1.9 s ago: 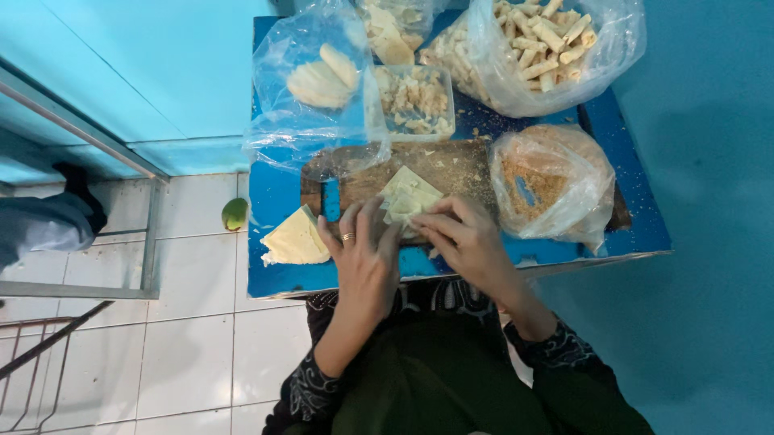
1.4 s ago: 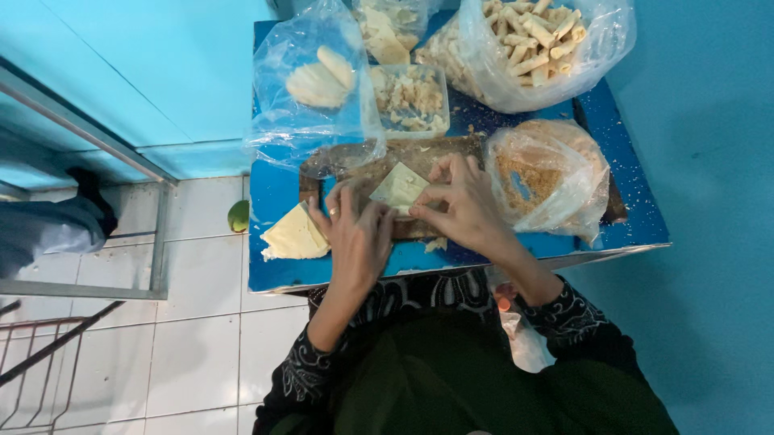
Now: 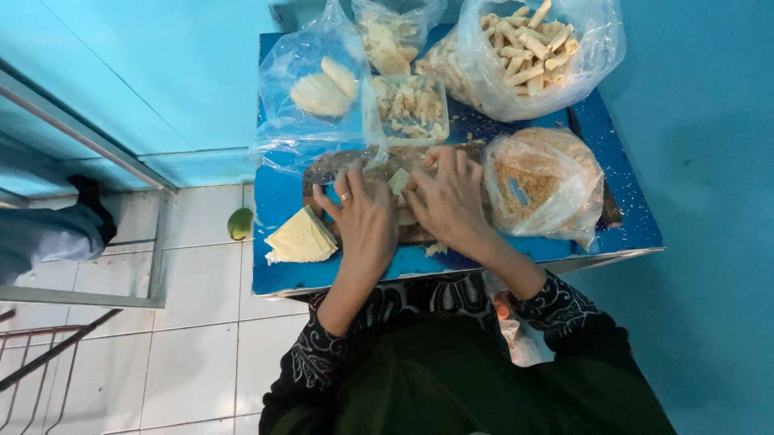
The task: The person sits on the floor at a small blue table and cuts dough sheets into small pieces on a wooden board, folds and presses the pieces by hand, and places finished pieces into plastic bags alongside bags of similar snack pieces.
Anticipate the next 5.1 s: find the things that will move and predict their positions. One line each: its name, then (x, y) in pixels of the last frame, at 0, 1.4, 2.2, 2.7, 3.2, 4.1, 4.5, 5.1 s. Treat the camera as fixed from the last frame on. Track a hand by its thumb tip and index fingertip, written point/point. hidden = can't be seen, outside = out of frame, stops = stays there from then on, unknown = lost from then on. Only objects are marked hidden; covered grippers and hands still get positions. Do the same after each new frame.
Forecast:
pale dough wrapper: (399, 185) (523, 59) hidden hidden hidden hidden hidden hidden
left hand: (389, 198)/(383, 192) (388, 215)/(373, 215) (387, 221)/(382, 207) (384, 217)/(382, 213) (390, 219)/(388, 215) (393, 211)/(390, 198) (401, 208)/(395, 194) (403, 211)/(398, 209)
right hand: (407, 195)/(414, 184) (538, 72)/(541, 60) (543, 211)/(524, 178) (510, 180)/(515, 165) (414, 217)/(405, 193) (418, 208)/(409, 188) (430, 204)/(430, 189) (420, 207)/(418, 194)

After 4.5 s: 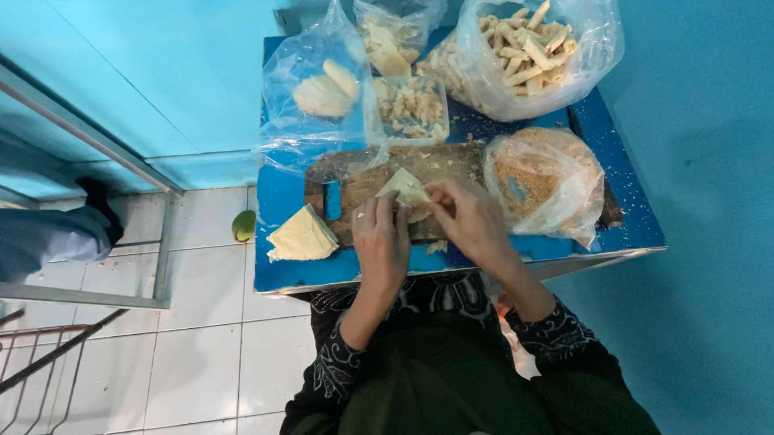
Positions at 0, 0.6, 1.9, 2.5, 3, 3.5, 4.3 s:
pale dough wrapper: (405, 192) (404, 191) (399, 190) (401, 186) (398, 180) (397, 166) (419, 166)
left hand: (401, 208)/(395, 193) (403, 211)/(399, 209) (395, 208)/(392, 201) (394, 205)/(394, 197) (393, 199)/(393, 193) (379, 200)/(377, 185) (392, 196)/(382, 176)
right hand: (431, 204)/(431, 189) (421, 206)/(418, 193) (414, 211)/(416, 198) (410, 202)/(410, 190) (405, 194)/(408, 185) (400, 177)/(403, 166) (428, 176)/(422, 166)

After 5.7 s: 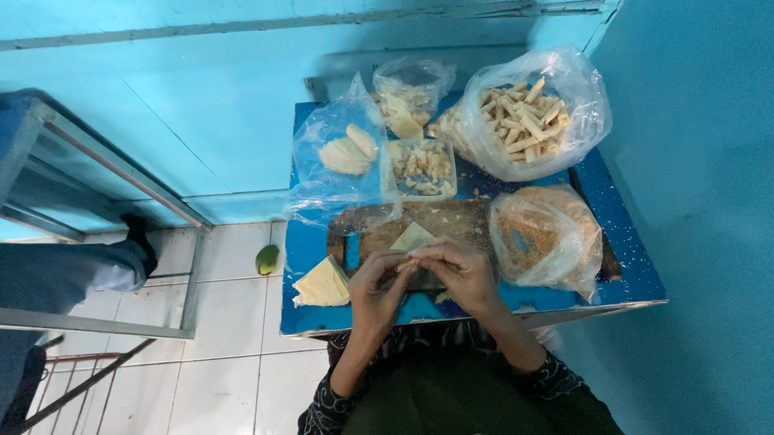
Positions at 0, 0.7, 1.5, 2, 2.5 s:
pale dough wrapper: (408, 262) (397, 258) (391, 249) (401, 252) (474, 181)
left hand: (413, 268)/(407, 256) (403, 267)/(397, 252) (397, 254)/(381, 233) (404, 258)/(392, 236) (422, 267)/(410, 230)
right hand: (422, 262)/(414, 251) (452, 197)/(452, 193) (430, 249)/(406, 239) (437, 258)/(432, 234) (487, 186)/(497, 165)

